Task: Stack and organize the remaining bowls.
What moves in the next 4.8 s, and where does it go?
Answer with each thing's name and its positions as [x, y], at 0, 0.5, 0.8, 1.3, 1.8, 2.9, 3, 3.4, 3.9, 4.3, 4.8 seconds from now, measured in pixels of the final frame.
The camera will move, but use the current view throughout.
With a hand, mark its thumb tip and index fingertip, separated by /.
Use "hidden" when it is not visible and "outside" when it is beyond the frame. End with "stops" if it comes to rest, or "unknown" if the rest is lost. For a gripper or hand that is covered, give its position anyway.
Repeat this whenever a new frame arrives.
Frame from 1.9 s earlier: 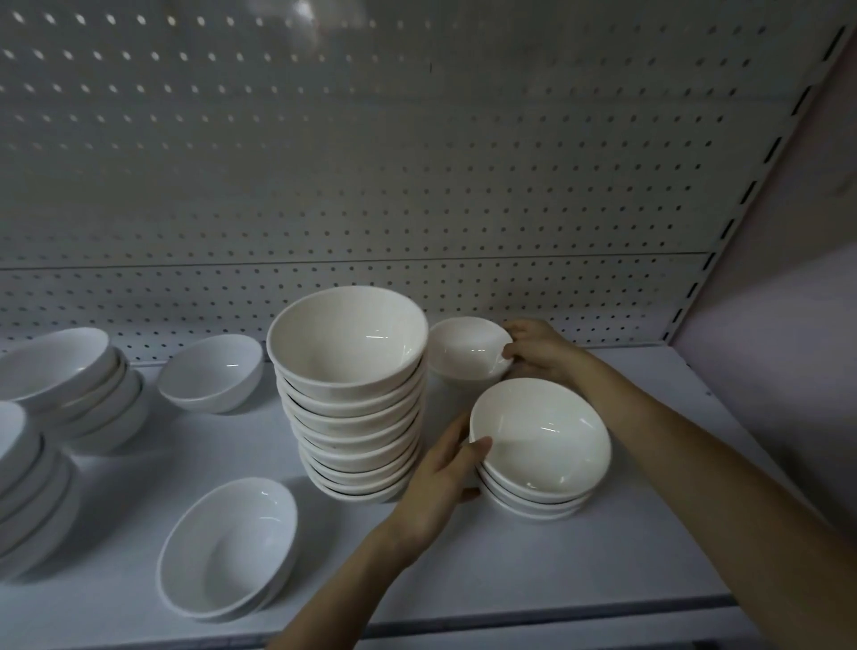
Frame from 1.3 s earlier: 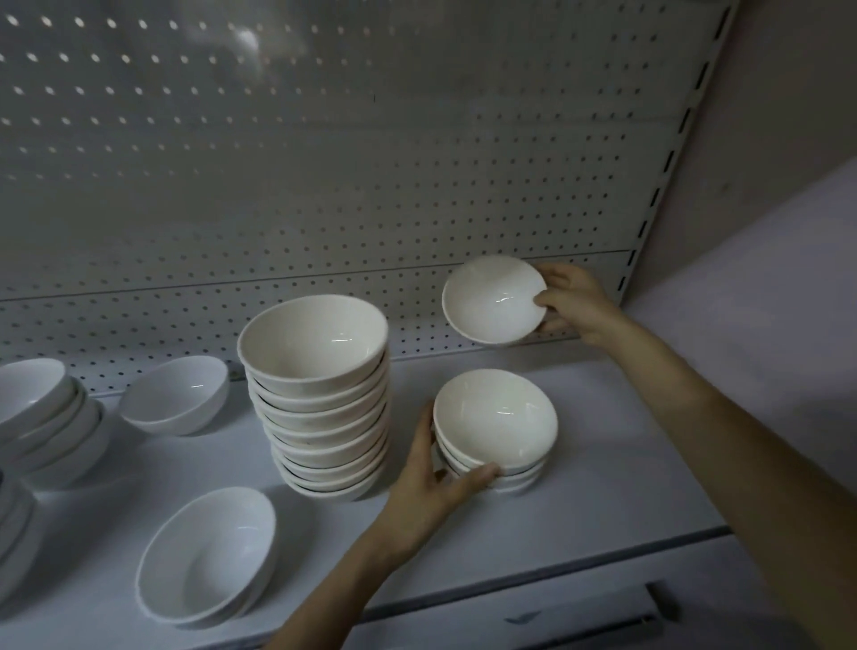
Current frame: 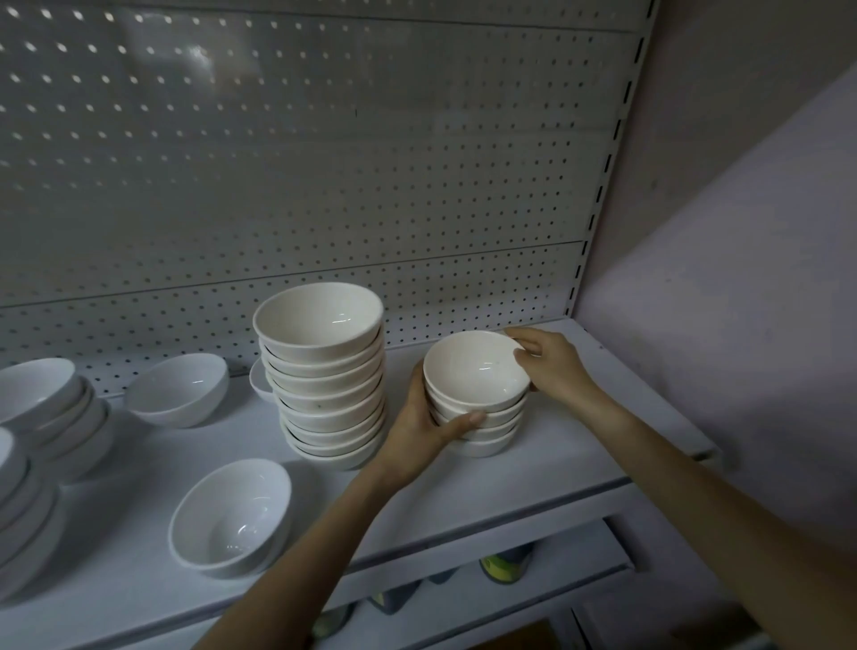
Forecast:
small deep white bowl: [232, 517] [232, 517] [232, 517] [232, 517] [235, 517] [160, 521] stops
white ceramic bowl: [261, 381] [261, 381] [261, 381] [261, 381] [261, 381] [261, 381] [261, 381] [257, 375] [239, 382] [175, 342] [99, 378]
left hand: [484, 416]/[446, 354] [457, 386]/[441, 351] [453, 379]/[445, 347] [358, 527]/[366, 487] [243, 566]/[162, 492] [158, 575]/[107, 498] [157, 572]/[102, 495] [139, 575]/[103, 488] [132, 578]/[107, 488] stops
right hand: [522, 352]/[505, 329] [496, 396]/[503, 363] [493, 397]/[507, 355] [471, 460]/[469, 422] [208, 613]/[260, 472] [159, 464]/[199, 410] [173, 426]/[191, 378] [252, 394]/[259, 385] [259, 389]/[262, 378] [220, 352]/[215, 338] [175, 389]/[152, 385]

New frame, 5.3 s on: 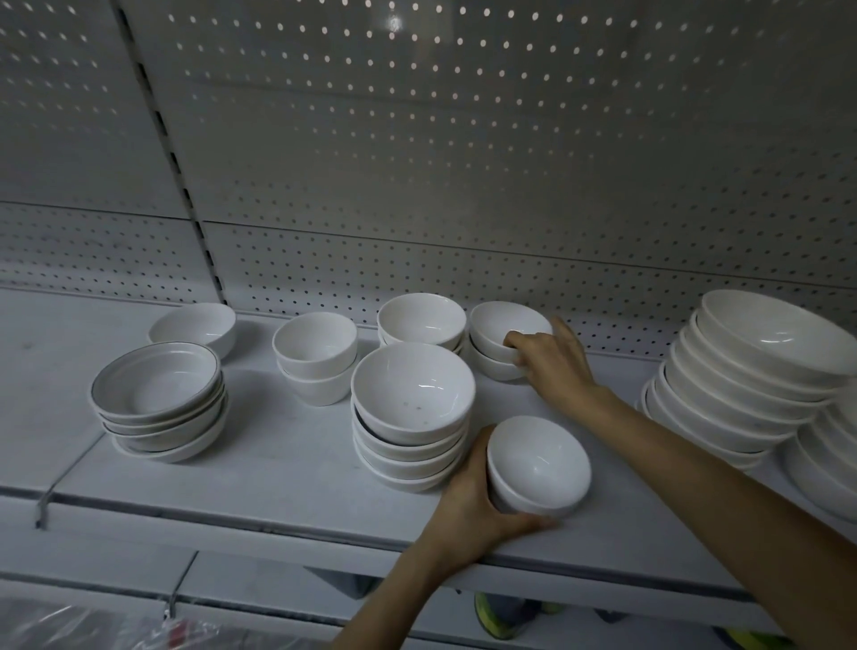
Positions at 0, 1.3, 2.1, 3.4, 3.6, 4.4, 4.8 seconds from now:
white ceramic bowl: [509, 331] [537, 364] [545, 360] [441, 268] [407, 278] [417, 354] [412, 355]
white ceramic bowl: [498, 365] [524, 399] [542, 401] [438, 321] [410, 331] [416, 398] [410, 402]
left hand: [556, 515]/[517, 424] [550, 411]/[497, 373] [516, 353]/[505, 343] [420, 319]/[393, 241] [384, 332]/[352, 246] [394, 411]/[376, 325] [391, 422]/[365, 325]
right hand: [541, 358]/[520, 356] [550, 388]/[575, 340] [557, 378]/[575, 344] [454, 331]/[493, 243] [408, 347]/[457, 250] [406, 428]/[464, 331] [395, 420]/[461, 330]

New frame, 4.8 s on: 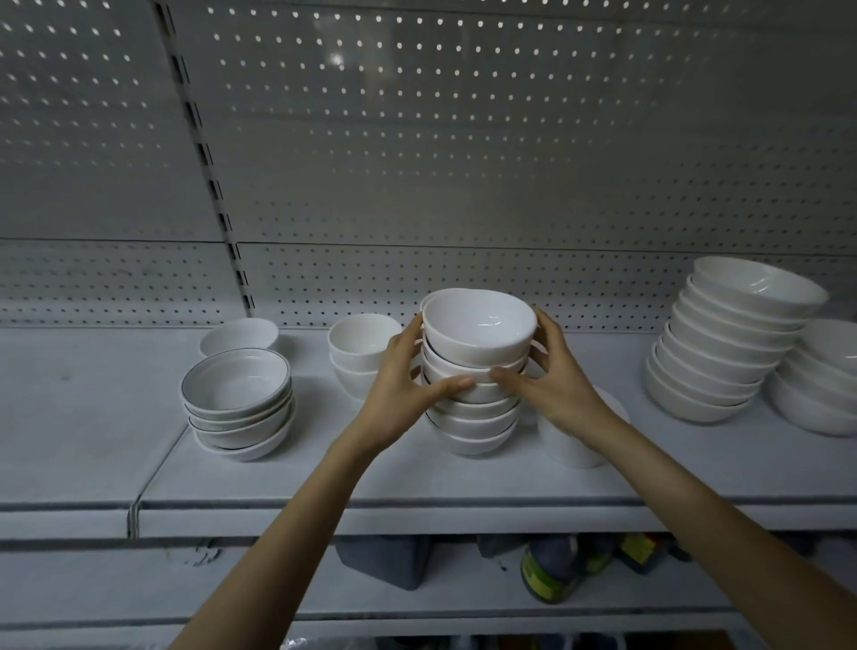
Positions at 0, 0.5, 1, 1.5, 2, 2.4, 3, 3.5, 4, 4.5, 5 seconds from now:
stack of two small white bowls: [362, 352] [362, 352] [362, 352] [362, 352] [362, 352] [357, 352] [351, 384] [353, 387] [360, 385] [342, 404] [447, 478]
left hand: [479, 379]/[434, 307] [489, 387]/[446, 317] [496, 379]/[445, 318] [362, 358]/[325, 315] [252, 335]/[235, 296] [212, 379]/[214, 348] [221, 386]/[227, 358] [294, 399]/[289, 354] [329, 374]/[337, 353] [336, 442]/[326, 375] [407, 516]/[412, 418]
right hand: [487, 373]/[515, 303] [502, 351]/[518, 304] [522, 340]/[524, 291] [461, 316]/[457, 257] [337, 325]/[337, 277] [340, 379]/[351, 355] [350, 411]/[362, 402] [337, 401]/[391, 347] [330, 423]/[392, 367] [322, 458]/[375, 377] [411, 546]/[503, 441]

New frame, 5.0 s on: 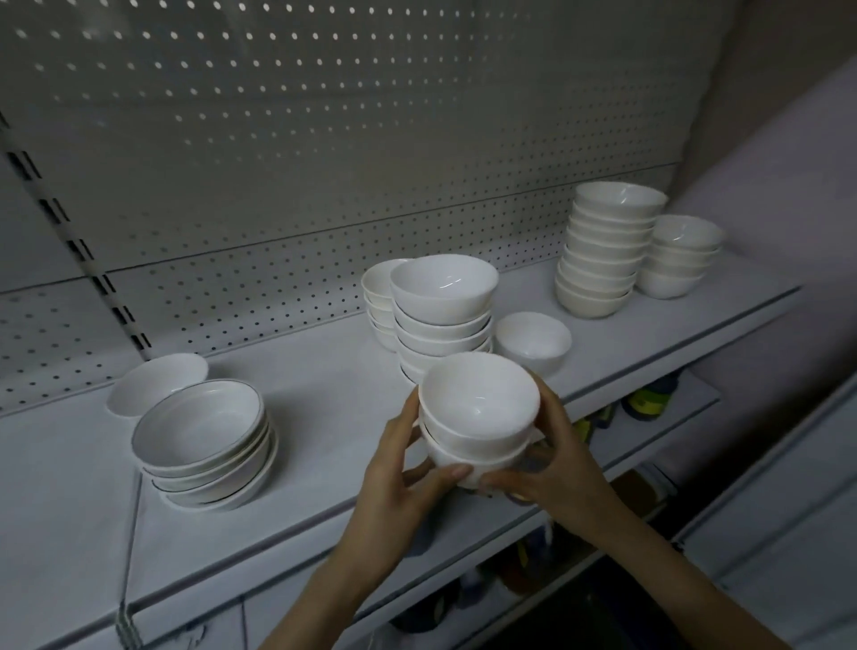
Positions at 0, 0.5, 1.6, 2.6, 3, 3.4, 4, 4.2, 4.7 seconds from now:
stack of two small white bowls: [478, 420] [584, 325] [538, 312] stops
stack of shallow dark-rimmed bowls: [205, 444] [205, 444] [205, 444] [205, 444] [205, 444] [209, 444] [248, 412] [266, 391] [274, 380]
left hand: [462, 464]/[425, 382] [592, 349]/[541, 297] [567, 329]/[523, 289] [434, 462]/[382, 463] [225, 509]/[178, 475] [157, 451]/[134, 418] [192, 413]/[184, 381] [214, 388]/[200, 358] [138, 408]/[72, 400]
right hand: [480, 484]/[508, 373] [598, 370]/[608, 288] [560, 340]/[549, 282] [562, 395]/[555, 394] [381, 454]/[387, 431] [219, 454]/[264, 380] [231, 435]/[267, 358] [250, 412]/[288, 343] [259, 399]/[296, 331]

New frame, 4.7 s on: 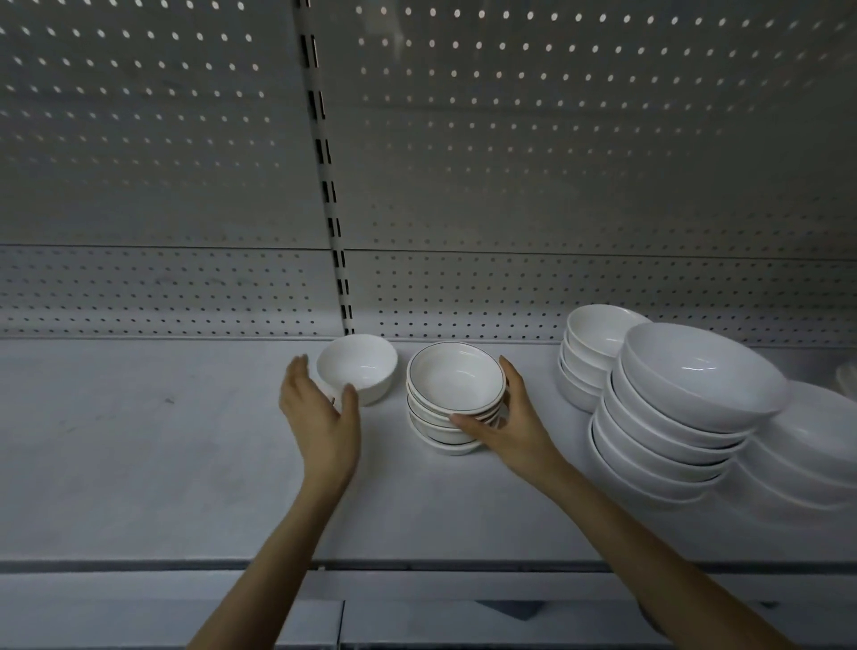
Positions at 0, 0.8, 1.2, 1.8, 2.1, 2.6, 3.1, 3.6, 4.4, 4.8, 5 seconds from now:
small thin white bowl: [358, 369] [355, 369] [380, 324] [581, 223] [648, 240] [615, 291] [617, 312] [620, 315] [613, 317] stops
left hand: [345, 384]/[302, 358] [333, 387]/[320, 362] [342, 353]/[335, 301] [536, 208]/[534, 179] [605, 221]/[621, 213] [572, 281]/[579, 285] [576, 311]/[574, 312] [565, 322]/[568, 315] [423, 387]/[407, 342] [423, 438]/[392, 368] [452, 436]/[399, 360]
right hand: [451, 422]/[492, 356] [456, 404]/[500, 339] [382, 391]/[435, 283] [597, 264]/[609, 190] [670, 255]/[659, 218] [638, 315]/[621, 267] [636, 343]/[630, 294] [649, 343]/[634, 295] [651, 329]/[649, 278] [485, 445]/[492, 362] [459, 438]/[500, 348]

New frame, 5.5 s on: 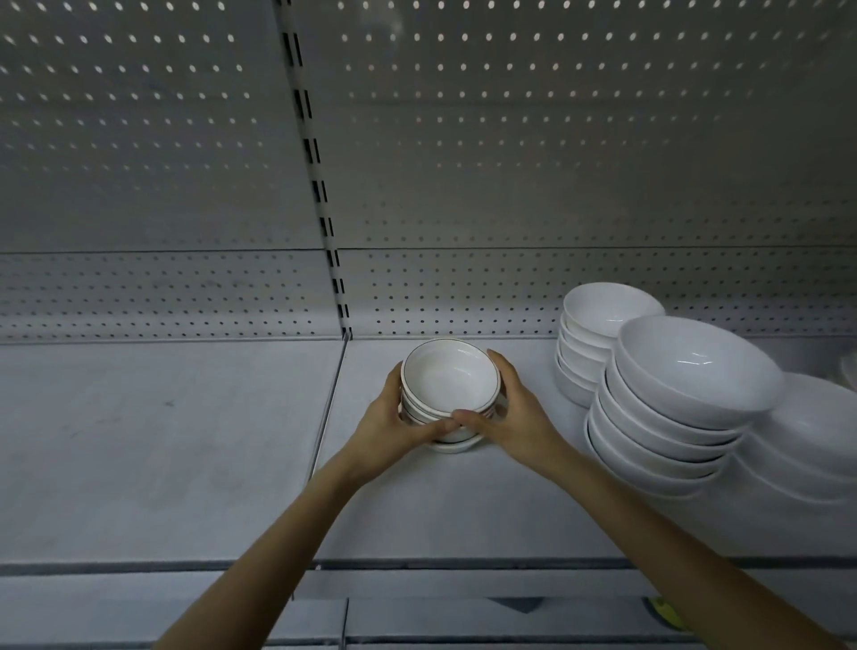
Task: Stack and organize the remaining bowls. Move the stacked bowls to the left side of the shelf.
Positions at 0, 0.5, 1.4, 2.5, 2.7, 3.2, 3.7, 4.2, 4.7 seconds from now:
stack of shallow dark-rimmed bowls: [450, 393] [448, 393] [246, 392] outside outside outside outside outside outside
left hand: [459, 421]/[428, 359] [455, 454]/[421, 359] [228, 475]/[179, 349] outside outside outside outside outside outside
right hand: [452, 418]/[473, 362] [455, 459]/[473, 375] [219, 482]/[283, 349] outside outside outside outside outside outside

